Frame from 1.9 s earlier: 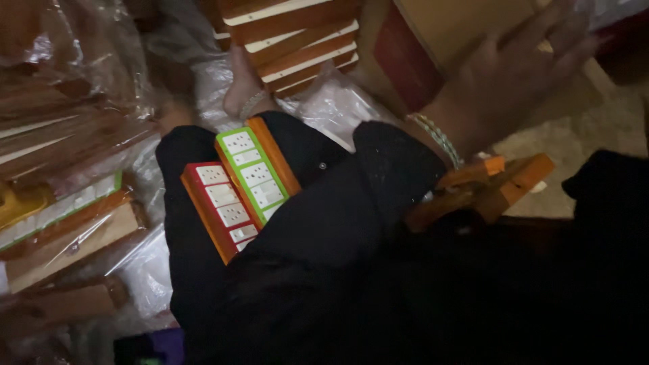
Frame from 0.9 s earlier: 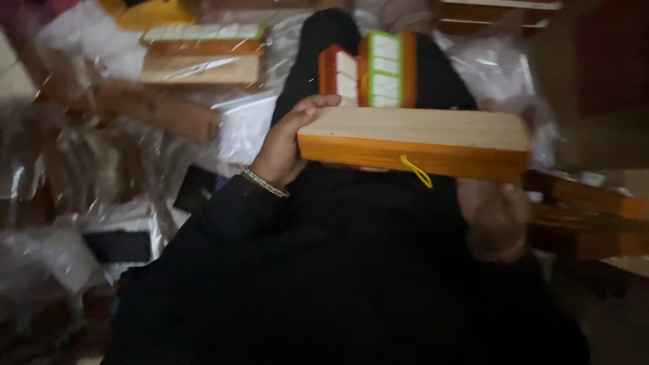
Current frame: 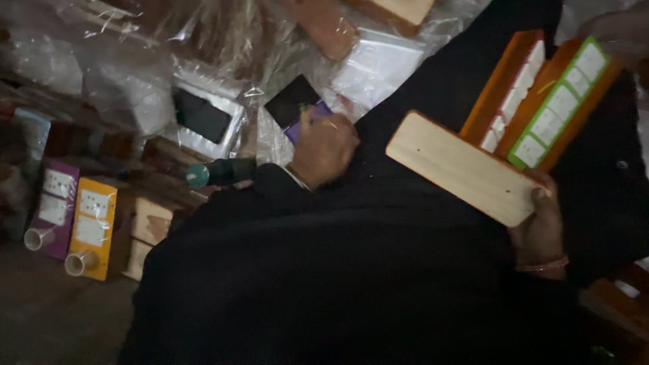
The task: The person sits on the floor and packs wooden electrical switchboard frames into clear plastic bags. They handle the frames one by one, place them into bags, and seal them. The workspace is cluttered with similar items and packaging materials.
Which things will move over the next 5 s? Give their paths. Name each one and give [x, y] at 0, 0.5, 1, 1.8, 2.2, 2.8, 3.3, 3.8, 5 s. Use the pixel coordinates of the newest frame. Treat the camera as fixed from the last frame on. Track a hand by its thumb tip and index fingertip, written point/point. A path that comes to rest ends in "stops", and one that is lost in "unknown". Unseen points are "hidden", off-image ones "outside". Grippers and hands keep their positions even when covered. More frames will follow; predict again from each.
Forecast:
wooden switchboard with pale plywood back: [464, 169] [462, 171] [465, 166] [477, 170] [476, 167] [467, 159] [446, 164] [443, 162] [610, 167]
small green-handled rubber stamp: [304, 117] [303, 111] [307, 110] hidden hidden [347, 69] [456, 162] hidden hidden
left hand: [355, 142]/[348, 131] [319, 133]/[311, 119] [326, 134]/[316, 124] [304, 98]/[303, 94] [301, 94]/[300, 88] [347, 68]/[338, 64] [450, 162]/[448, 156] [449, 173]/[449, 168] [317, 122]/[314, 119]
right hand: [539, 189]/[528, 173] [550, 185]/[525, 173] [547, 183]/[529, 169] [551, 185]/[534, 170] [542, 181]/[525, 167] [517, 182]/[519, 163] [490, 198]/[504, 174] [482, 197]/[499, 175] [616, 219]/[643, 224]

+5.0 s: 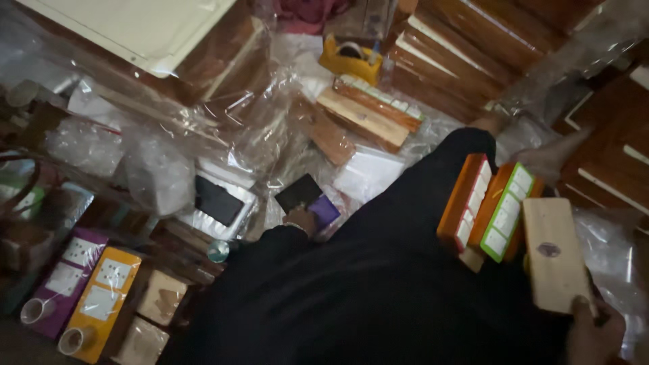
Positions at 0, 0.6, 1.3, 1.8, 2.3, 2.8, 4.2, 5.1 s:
pack of clear plastic bags with paper label: hidden [152, 77] [467, 201] [598, 330] [533, 332] stops
wooden box with cream top panel: hidden hidden hidden hidden hidden outside hidden [491, 189]
left hand: [315, 219]/[311, 217] [286, 197]/[277, 147] [421, 298]/[433, 262] [494, 351]/[523, 315] [441, 300]/[457, 288] [431, 273]/[439, 273] [444, 265]/[450, 265] [410, 212]/[433, 189]
right hand: [575, 299]/[597, 303] [569, 310]/[591, 305] [630, 330]/[565, 274] outside [581, 300]/[578, 290] outside outside [467, 251]/[479, 225]

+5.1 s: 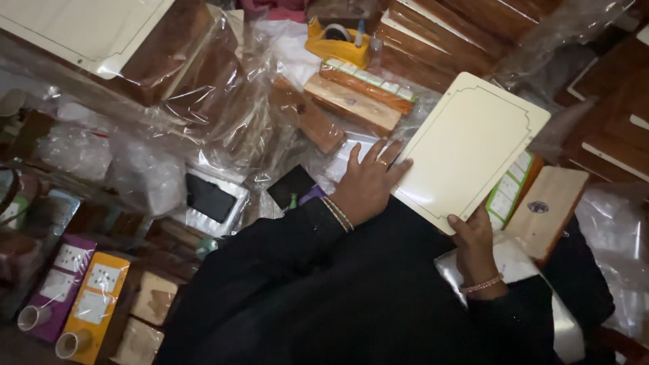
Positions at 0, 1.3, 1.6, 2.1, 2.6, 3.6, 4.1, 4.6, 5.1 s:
wooden box with cream top panel: [469, 152] [434, 173] [410, 170] [422, 176] [444, 176] [631, 150] outside outside hidden
left hand: [388, 180]/[410, 155] [370, 192]/[372, 195] [370, 196]/[374, 196] [381, 209]/[374, 193] [404, 210]/[409, 201] [403, 209]/[411, 215] [403, 214]/[409, 216] [406, 214]/[411, 218] [415, 232]/[418, 225]
right hand: [448, 216]/[461, 190] [468, 238]/[485, 210] [538, 264]/[562, 240] [489, 262]/[500, 238] [468, 239]/[460, 220] [610, 220]/[587, 189] outside outside [567, 268]/[579, 239]

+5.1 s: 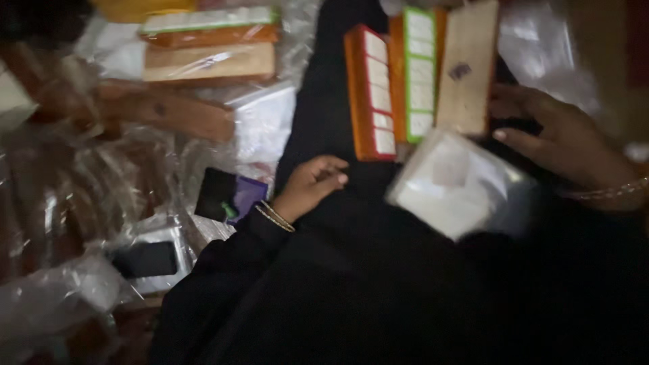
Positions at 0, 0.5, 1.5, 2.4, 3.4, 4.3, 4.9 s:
pack of clear plastic bags with paper label: [458, 187] [477, 201] [467, 202] [460, 191] [455, 182] [480, 203] [467, 202]
left hand: [344, 179]/[345, 167] [403, 212]/[403, 188] [423, 178]/[416, 144] [424, 182]/[413, 179] [413, 183]/[404, 177] [447, 159]/[460, 158] [472, 152]/[475, 143]
right hand: [501, 138]/[502, 97] [476, 191]/[487, 161] [466, 193]/[473, 182] [472, 161]/[482, 153] [462, 156]/[467, 137] [476, 192]/[491, 156] [478, 180]/[497, 151]

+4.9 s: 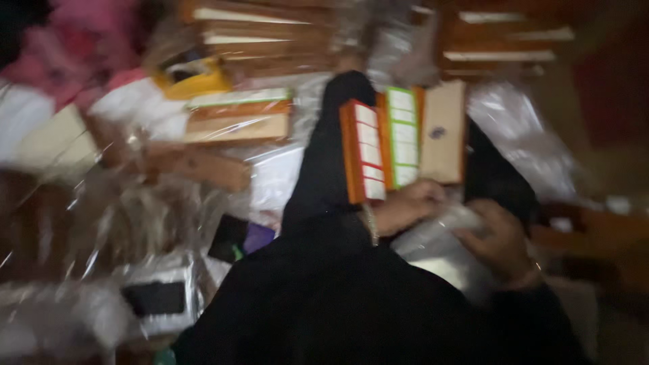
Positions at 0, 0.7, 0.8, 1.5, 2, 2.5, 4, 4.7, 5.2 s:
pack of clear plastic bags with paper label: [446, 253] [454, 249] [459, 243] [438, 220] [428, 206] [431, 207] [434, 222] [432, 218] [429, 216]
long pack of clear plastic bags: hidden hidden hidden hidden hidden hidden [155, 120] [178, 122] [195, 128]
left hand: [446, 208]/[449, 201] [442, 193]/[440, 191] [389, 161]/[393, 160] [159, 135]/[148, 141] [146, 123]/[125, 130] [146, 126]/[122, 132] [254, 154]/[250, 160] [190, 134]/[185, 151] [149, 150]/[130, 137]
right hand: [453, 232]/[467, 207] [456, 221]/[469, 199] [457, 214]/[470, 194] [439, 202]/[444, 186] [428, 189]/[438, 179] [438, 189]/[447, 176] [433, 197]/[441, 175] [433, 195]/[441, 175] [430, 189]/[441, 170]

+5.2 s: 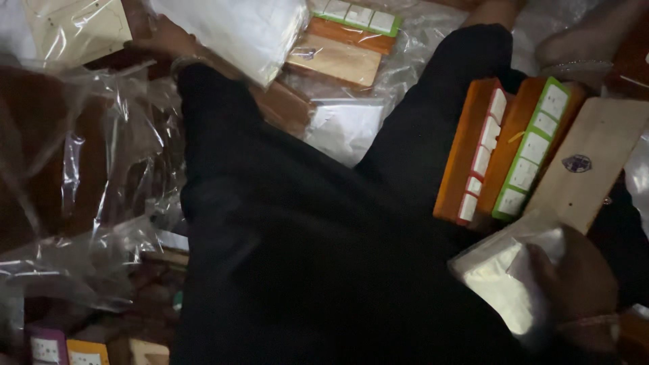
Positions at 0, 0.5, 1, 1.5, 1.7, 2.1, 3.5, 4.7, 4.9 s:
pack of clear plastic bags with paper label: [512, 276] [515, 273] [516, 278] [519, 286] [520, 285] [522, 293] [551, 321] [517, 288] [518, 291]
long pack of clear plastic bags: [241, 30] [231, 27] [228, 15] [284, 29] [334, 63] [366, 114] [408, 136] stops
left hand: [176, 44]/[153, 16] [225, 37]/[195, 49] [225, 27]/[218, 23] [280, 45]/[254, 19] [314, 82]/[308, 66] [359, 138]/[360, 121] [498, 294]/[501, 263] [425, 213]/[415, 217] [425, 210]/[420, 213]
right hand: [532, 246]/[556, 226] [529, 247]/[553, 228] [531, 249]/[562, 227] [534, 259]/[562, 236] [537, 259]/[564, 236] [538, 267]/[564, 242] [614, 339]/[629, 324] [626, 350]/[627, 346] [630, 355]/[628, 350]

